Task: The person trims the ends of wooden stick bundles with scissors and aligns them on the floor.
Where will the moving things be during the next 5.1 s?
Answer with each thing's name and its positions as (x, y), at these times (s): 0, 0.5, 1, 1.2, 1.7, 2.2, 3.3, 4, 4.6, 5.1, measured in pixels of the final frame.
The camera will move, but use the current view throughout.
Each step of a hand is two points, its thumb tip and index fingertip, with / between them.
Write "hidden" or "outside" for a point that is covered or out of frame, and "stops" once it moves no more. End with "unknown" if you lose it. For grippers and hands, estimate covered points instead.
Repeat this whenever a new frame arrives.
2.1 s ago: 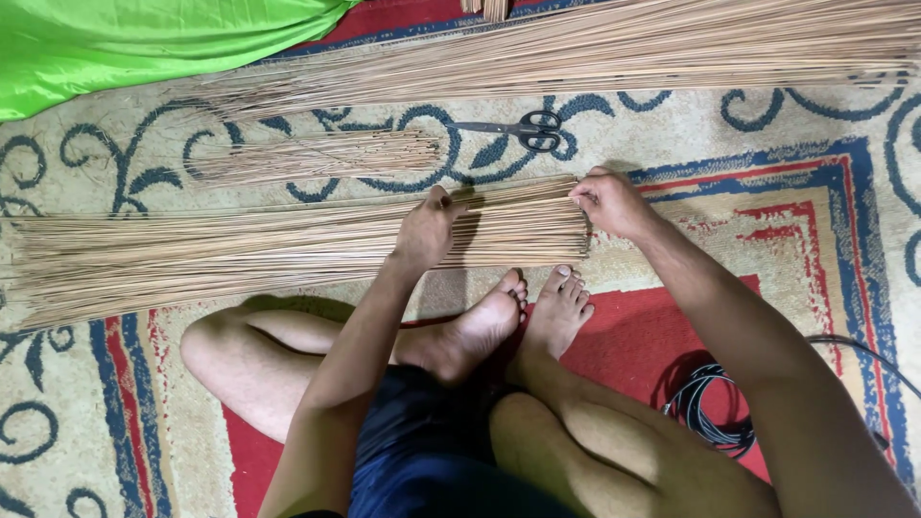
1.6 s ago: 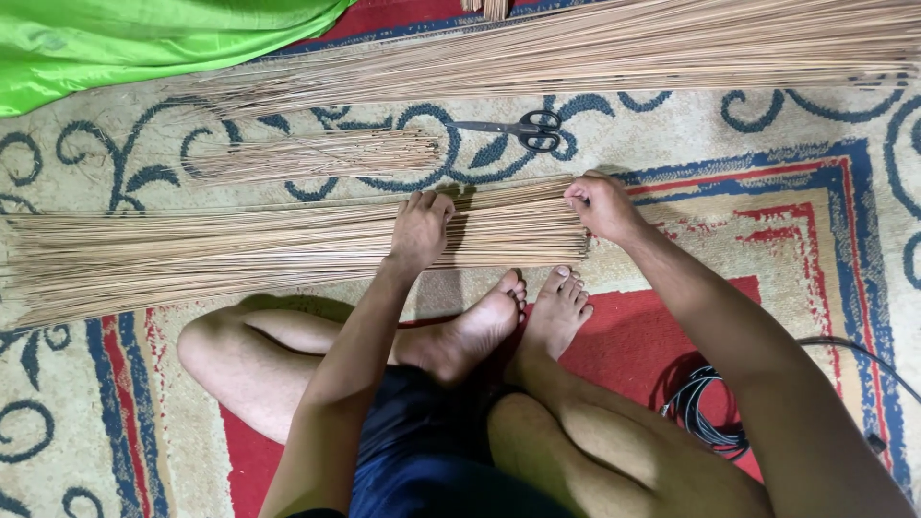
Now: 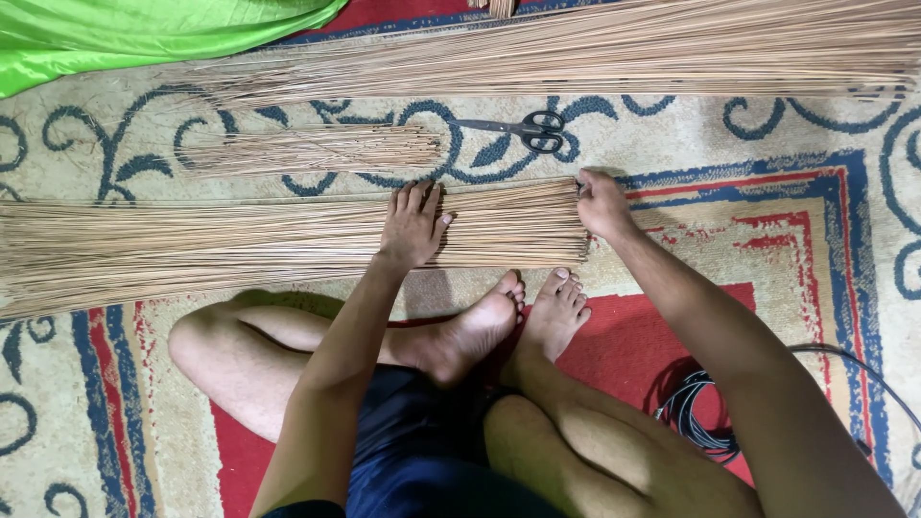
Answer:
left hand: (452, 216)/(438, 190) (418, 207)/(403, 195) (417, 216)/(402, 205) (400, 193)/(391, 194) (367, 167)/(378, 175) (379, 160)/(386, 162) (346, 108)/(343, 106) (325, 91)/(318, 82) (329, 103)/(328, 84) (322, 102)/(320, 85)
right hand: (584, 189)/(577, 174) (538, 212)/(547, 177) (542, 212)/(552, 184) (539, 202)/(549, 173) (511, 196)/(515, 174) (467, 189)/(470, 165) (407, 90)/(407, 87) (392, 80)/(390, 73) (390, 82)/(394, 72) (389, 79)/(391, 65)

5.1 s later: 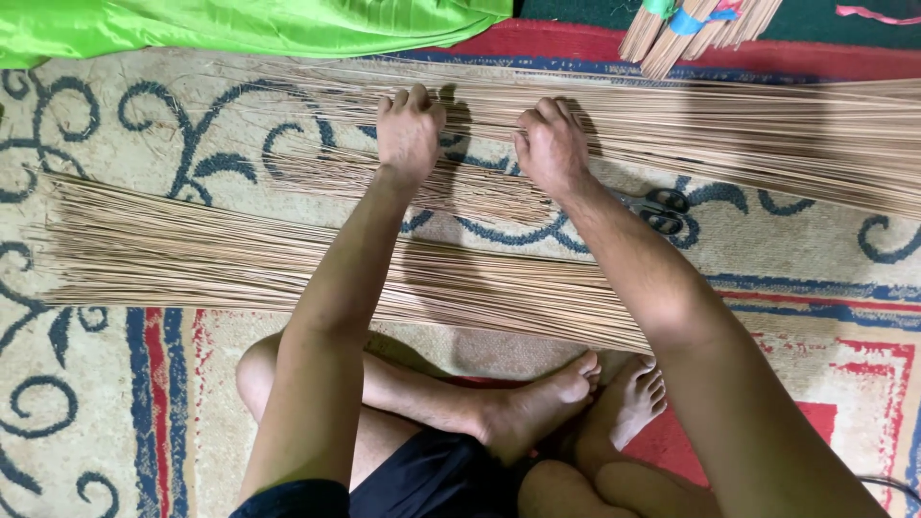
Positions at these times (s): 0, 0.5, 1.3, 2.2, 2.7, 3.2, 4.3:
long thin wooden stick: hidden hidden (560, 207) (605, 267) (519, 256) (477, 278) (424, 273)
left hand: (431, 141)/(433, 123) (428, 125)/(435, 109) (454, 226)/(452, 216) (548, 282)/(551, 277) (497, 265)/(498, 262) (595, 293)/(595, 293) (557, 284)/(562, 283)
right hand: (516, 136)/(522, 122) (526, 139)/(536, 125) (612, 224)/(614, 223) (651, 271)/(647, 268) (664, 271)/(662, 267) (609, 295)/(605, 292) (694, 296)/(690, 297)

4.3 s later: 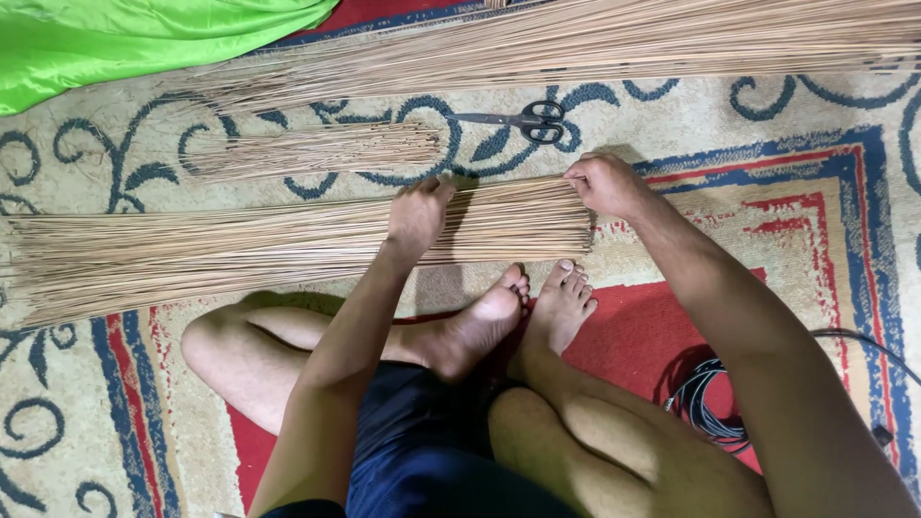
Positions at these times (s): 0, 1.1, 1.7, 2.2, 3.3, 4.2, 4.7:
long thin wooden stick: (317, 210) (316, 208) (315, 206) (326, 201) (311, 193) (407, 201) (446, 197)
left hand: (444, 199)/(450, 198) (450, 206)/(451, 206) (437, 178)/(442, 179) (440, 169)/(445, 172) (473, 192)/(478, 199) (462, 210)/(461, 211) (442, 209)/(446, 211)
right hand: (573, 181)/(571, 184) (572, 198)/(568, 194) (579, 134)/(581, 118) (583, 116)/(598, 91) (507, 193)/(497, 191) (504, 202)/(499, 203) (511, 201)/(510, 202)

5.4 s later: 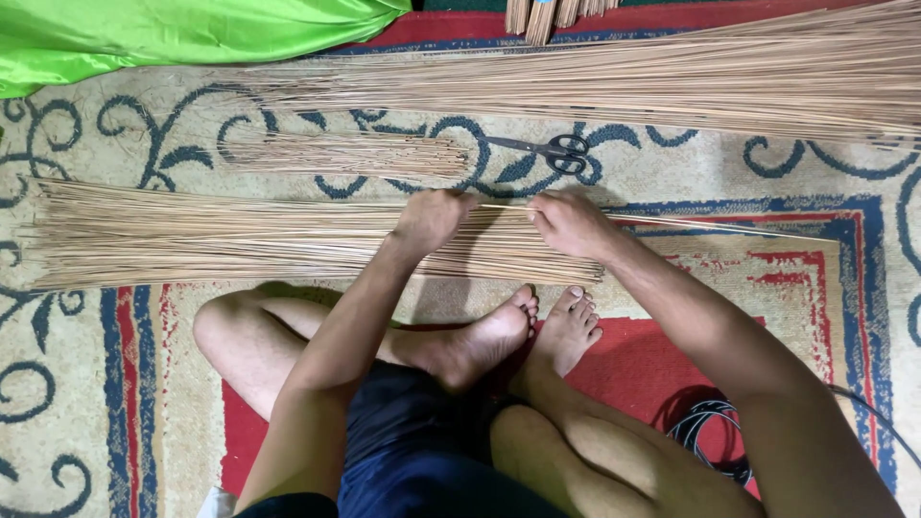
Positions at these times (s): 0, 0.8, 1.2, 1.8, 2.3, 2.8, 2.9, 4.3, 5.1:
black-handled scissors: (544, 150) (544, 150) (544, 150) (544, 150) (544, 150) (544, 150) (545, 153) (453, 183) (444, 174)
long thin wooden stick: (530, 209) (614, 224) (625, 222) (621, 250) (631, 252) (625, 247) (621, 243) (612, 255) (605, 246)
left hand: (460, 223)/(465, 218) (464, 221)/(474, 214) (464, 228)/(471, 216) (474, 237)/(469, 238) (445, 226)/(446, 207) (427, 218)/(428, 204) (424, 220)/(425, 205) (435, 201)/(437, 188) (441, 196)/(446, 183)
right hand: (538, 221)/(534, 221) (527, 219)/(520, 220) (563, 223)/(561, 226) (487, 236)/(488, 246) (483, 229)/(481, 240) (499, 197)/(495, 202) (550, 168)/(552, 159) (475, 190)/(488, 187) (450, 174)/(469, 165)

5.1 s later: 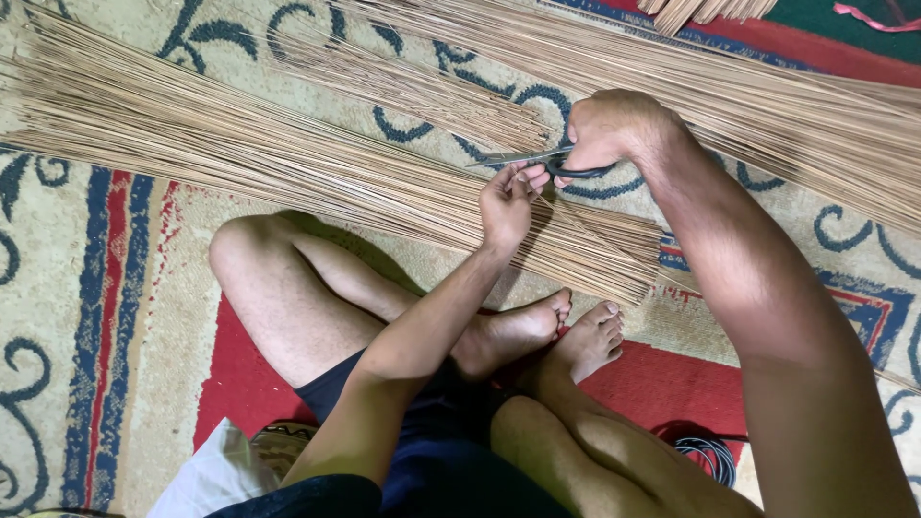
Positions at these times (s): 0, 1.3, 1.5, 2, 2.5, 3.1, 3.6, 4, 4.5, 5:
black-handled scissors: (547, 158) (631, 152) (621, 154) stops
long thin wooden stick: (688, 285) (690, 281) (692, 273) (696, 263) (682, 257) (647, 244) (580, 215) (501, 208) (445, 198) (386, 183)
left hand: (524, 176)/(533, 163) (514, 174)/(520, 161) (510, 165)/(516, 150) (443, 121)/(416, 108) (539, 210)/(550, 210) (567, 228)/(564, 220) (495, 213)/(498, 205) (463, 208)/(465, 203) (481, 219)/(482, 215) (474, 235)/(486, 236)
right hand: (573, 169)/(591, 164) (646, 184)/(651, 171) (601, 178)/(597, 175) (598, 208)/(589, 213) (580, 219)/(575, 225) (601, 238)/(594, 236) (567, 218)/(562, 211) (577, 245)/(579, 238) (582, 251)/(583, 239) (602, 264)/(598, 254)

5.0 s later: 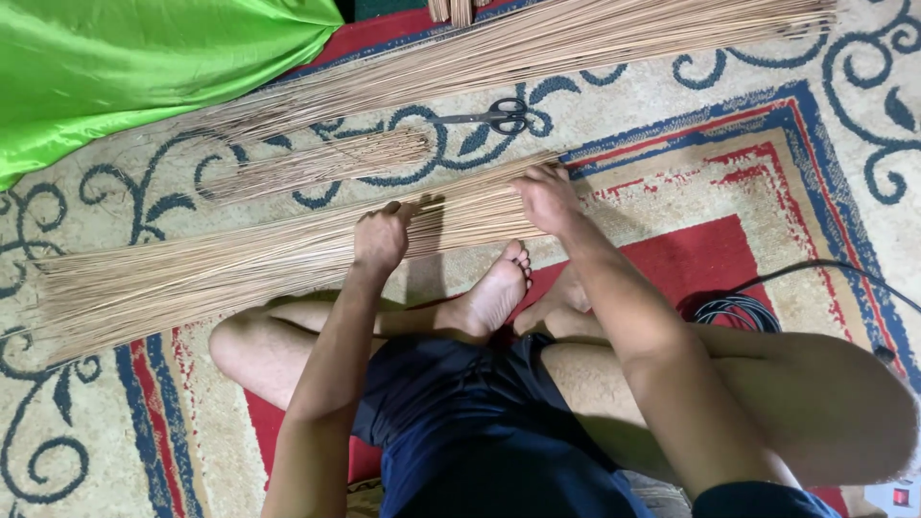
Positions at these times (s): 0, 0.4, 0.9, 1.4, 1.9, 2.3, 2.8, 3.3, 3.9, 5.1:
long thin wooden stick: hidden hidden hidden hidden hidden hidden hidden hidden (471, 57) (516, 175)
left hand: (402, 225)/(414, 222) (418, 218)/(427, 216) (409, 213)/(395, 188) (392, 200)/(387, 188) (357, 144)/(358, 145) (342, 167)/(342, 145) (343, 166)/(350, 131) (360, 136)/(361, 132) (377, 111)/(370, 103) (405, 205)/(406, 207)
right hand: (521, 195)/(513, 189) (549, 183)/(548, 177) (578, 131)/(571, 145) (533, 134)/(536, 122) (439, 139)/(439, 123) (383, 155)/(387, 146) (390, 151)/(391, 149) (412, 87)/(409, 78) (408, 84)/(410, 85) (489, 188)/(482, 186)

